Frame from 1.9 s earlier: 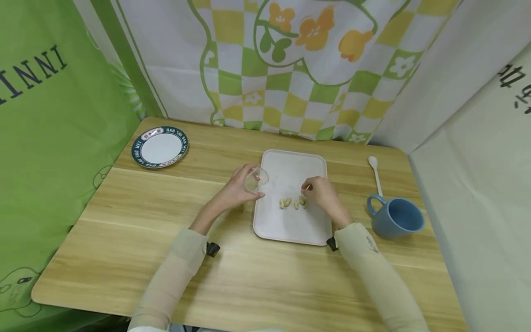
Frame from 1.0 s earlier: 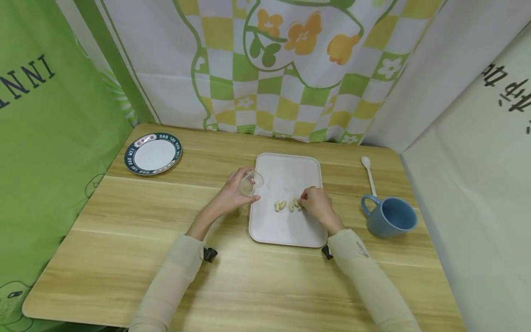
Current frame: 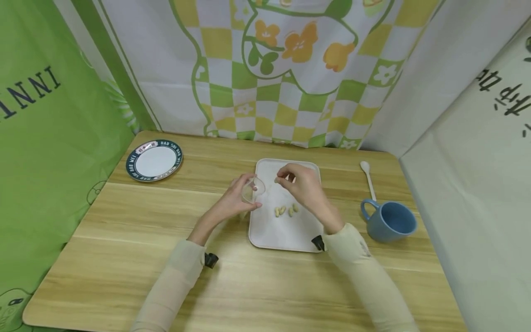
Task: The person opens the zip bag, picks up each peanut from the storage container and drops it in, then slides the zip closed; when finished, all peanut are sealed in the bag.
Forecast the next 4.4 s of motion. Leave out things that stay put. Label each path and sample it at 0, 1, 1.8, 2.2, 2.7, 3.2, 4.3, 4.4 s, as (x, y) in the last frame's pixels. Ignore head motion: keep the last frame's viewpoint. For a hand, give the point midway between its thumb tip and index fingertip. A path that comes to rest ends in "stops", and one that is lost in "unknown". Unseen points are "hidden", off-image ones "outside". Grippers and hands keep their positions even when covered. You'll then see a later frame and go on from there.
peanut: (295, 208) (295, 208) (295, 208) (293, 205) (294, 199) (284, 180) (255, 189) (255, 189)
right hand: (281, 179) (258, 188) (297, 199) (296, 203) (296, 196) (288, 178) (261, 188) (261, 189)

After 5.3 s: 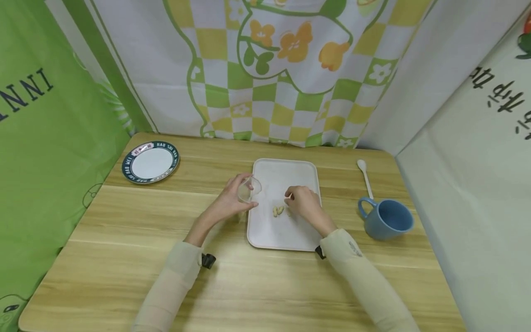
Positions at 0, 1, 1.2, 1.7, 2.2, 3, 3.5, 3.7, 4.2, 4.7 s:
peanut: hidden (288, 211) (289, 205) (282, 191) (269, 178) hidden hidden hidden hidden hidden
right hand: (288, 197) (290, 208) (291, 203) (286, 188) (273, 176) (258, 185) (278, 185) (283, 199) (283, 205) (285, 205)

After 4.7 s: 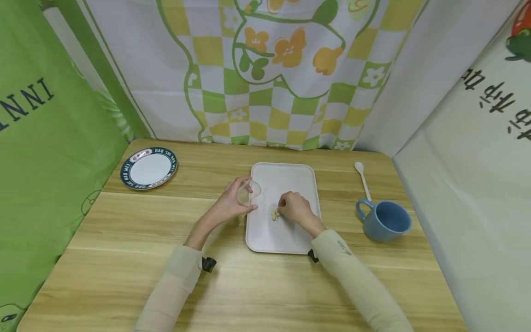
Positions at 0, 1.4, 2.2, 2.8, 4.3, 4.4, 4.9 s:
peanut: (278, 212) (251, 189) hidden hidden hidden hidden hidden
peanut: (274, 216) (274, 216) (274, 216) (273, 214) (247, 190) (247, 191) hidden
right hand: (283, 208) (259, 188) (273, 199) (276, 212) (255, 192) (254, 192) (259, 186)

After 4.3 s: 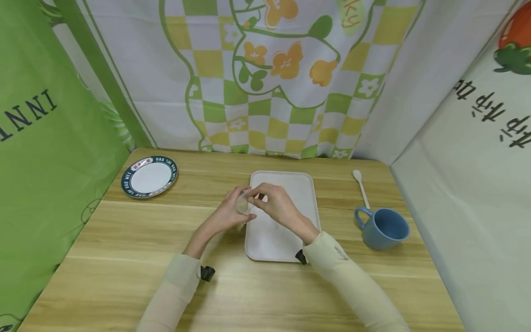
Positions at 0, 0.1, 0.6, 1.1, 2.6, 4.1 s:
clear zip bag: (243, 207) (243, 207) (244, 205) (244, 203) (236, 218) (247, 218)
left hand: (258, 201) (257, 201) (256, 201) (252, 200) (242, 203) (249, 203)
right hand: (254, 199) (253, 199) (258, 192) (253, 210) (249, 205) (253, 204)

